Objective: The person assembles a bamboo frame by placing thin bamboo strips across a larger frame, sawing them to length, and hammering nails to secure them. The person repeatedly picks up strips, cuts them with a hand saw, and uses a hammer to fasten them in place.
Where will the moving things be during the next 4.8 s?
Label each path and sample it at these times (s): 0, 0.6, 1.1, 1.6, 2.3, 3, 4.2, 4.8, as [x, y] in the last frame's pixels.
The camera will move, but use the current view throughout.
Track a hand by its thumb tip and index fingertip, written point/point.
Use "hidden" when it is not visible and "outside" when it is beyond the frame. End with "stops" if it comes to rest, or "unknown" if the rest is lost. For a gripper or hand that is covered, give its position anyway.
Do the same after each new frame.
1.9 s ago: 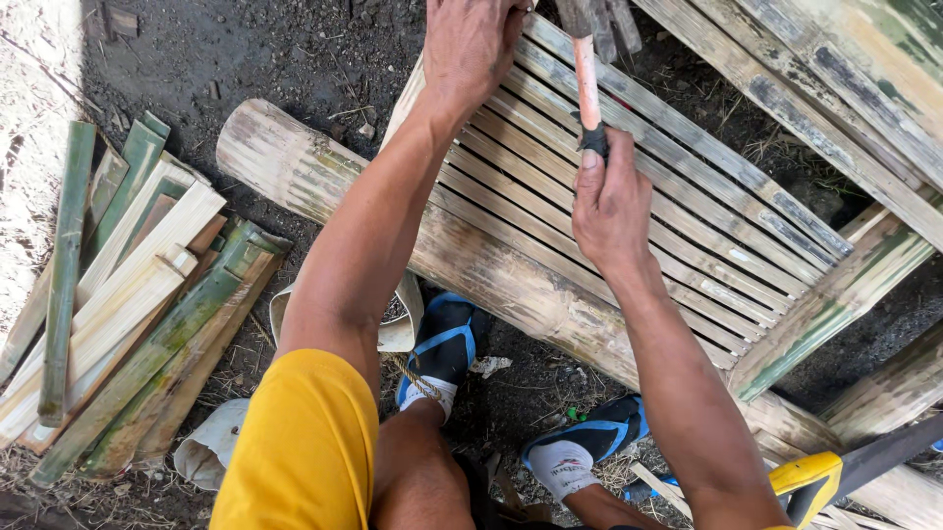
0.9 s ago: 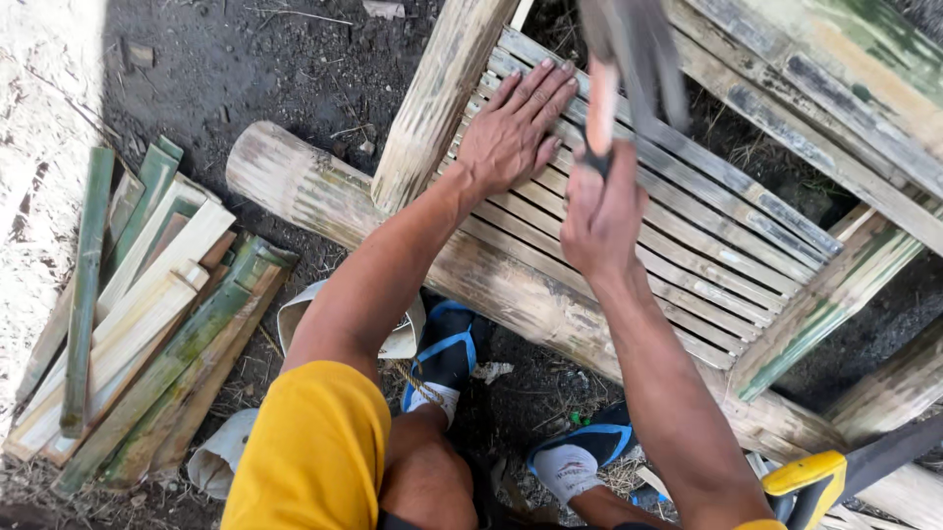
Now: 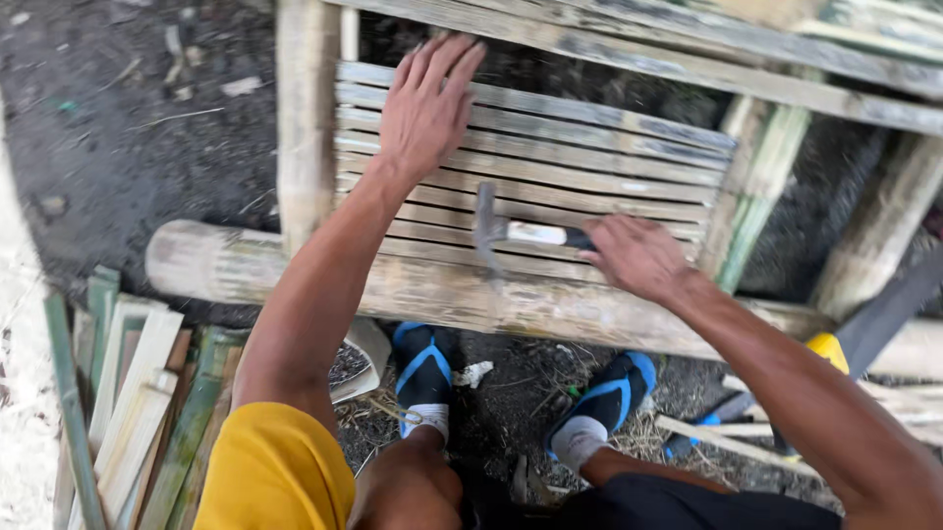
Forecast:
claw hammer with black grip: [548, 236] [572, 255] stops
hand saw with yellow handle: [872, 324] [872, 324] [872, 324] [872, 324] [872, 324] [872, 324] [872, 324] [883, 458]
thin gray bamboo strip with dark patch: [707, 32] [625, 140] [607, 186] [602, 185] [595, 109] [644, 122] [564, 95] [574, 121]
long tan bamboo strip: [685, 52] [634, 159] [631, 212] [645, 215] [740, 241] stops
long pale gray bamboo strip: [663, 65] [621, 177] [624, 235] [655, 239] [861, 340] stops
left hand: [476, 101]/[482, 47] [560, 169]/[579, 117] [549, 161]/[540, 154] [523, 196]/[541, 182] [596, 126]/[604, 93] [635, 143]/[641, 98] [729, 159]/[707, 133] [851, 219]/[795, 196]
right hand: [576, 255]/[583, 224] [742, 200]/[787, 157] [687, 255]/[717, 227] [672, 273]/[682, 255] [818, 172]/[806, 182] [816, 157]/[812, 163] [819, 340]/[836, 339] [774, 484]/[786, 494]

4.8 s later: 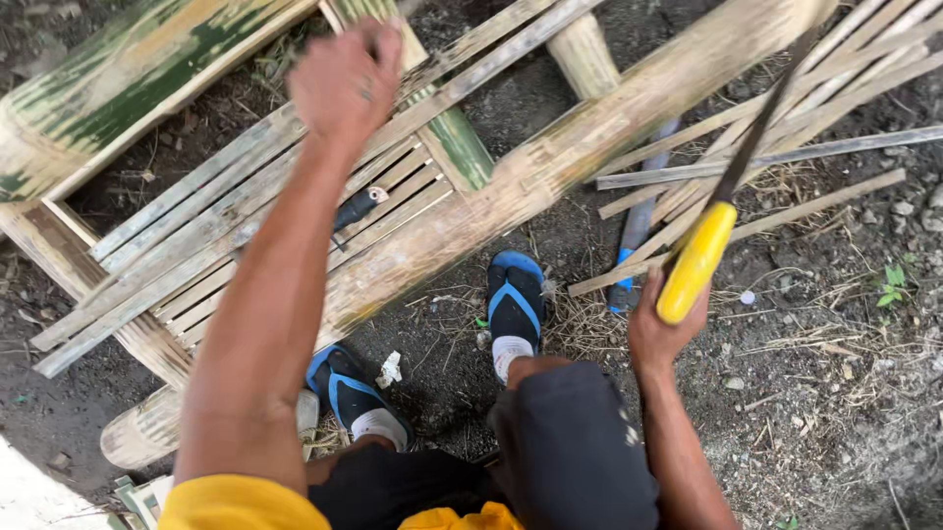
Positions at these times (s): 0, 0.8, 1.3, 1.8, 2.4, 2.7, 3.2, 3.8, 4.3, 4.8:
hand saw with yellow handle: [744, 155] [596, 230] [588, 184] [588, 171] [591, 166] [596, 182] [746, 64] [674, 69] stops
thin gray bamboo strip with dark patch: [250, 144] [404, 169] [396, 177] [388, 166] [376, 169] [292, 146] [180, 184] [209, 162] [186, 167] [199, 163]
left hand: [402, 29]/[387, 44] [578, 135]/[537, 168] [567, 138]/[534, 163] [570, 144]/[541, 158] [569, 141]/[549, 150] [529, 143]/[507, 143] [336, 101]/[331, 51] [173, 176]/[147, 151] [140, 205]/[128, 209] [118, 348]/[106, 354]
right hand: [644, 271]/[664, 270] [606, 365]/[611, 354] [590, 318]/[596, 308] [588, 289]/[591, 285] [589, 279]/[592, 273] [592, 299]/[603, 285] [666, 167]/[696, 168] [379, 69]/[364, 46] [379, 62]/[370, 53] [380, 58]/[372, 51]

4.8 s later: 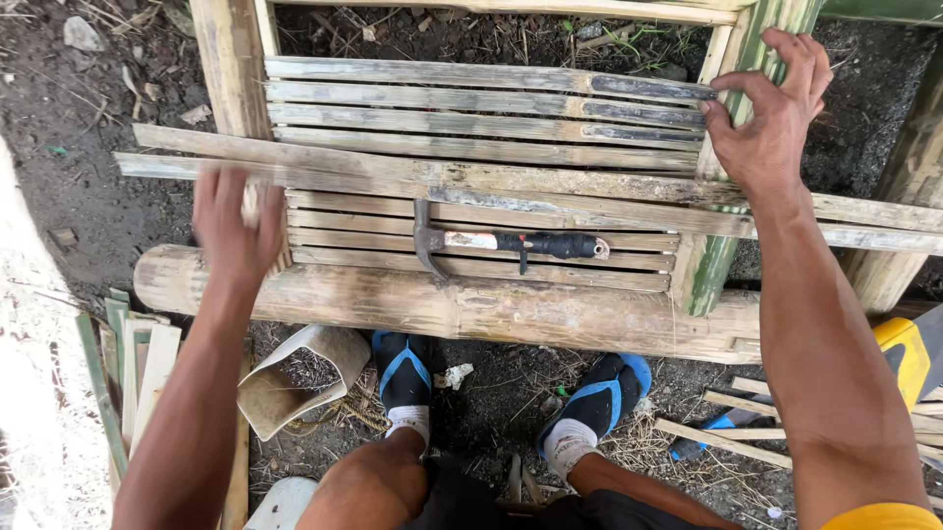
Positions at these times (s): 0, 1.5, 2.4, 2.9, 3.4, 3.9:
claw hammer with black grip: [504, 243] [801, 224] [793, 194] [762, 194] [771, 160] [860, 180]
thin gray bamboo strip with dark patch: [489, 77] [524, 88] [494, 79] [490, 85] [489, 96] [480, 101]
left hand: [276, 188]/[261, 187] [666, 117]/[665, 111] [681, 88]/[698, 69] [667, 91]/[693, 65] [664, 89]/[697, 58] [531, 128]/[560, 99]
right hand: [714, 114]/[716, 104] [770, 273]/[783, 257] [773, 245]/[794, 237] [744, 234]/[756, 222] [764, 219]/[779, 217] [811, 230]/[798, 228]

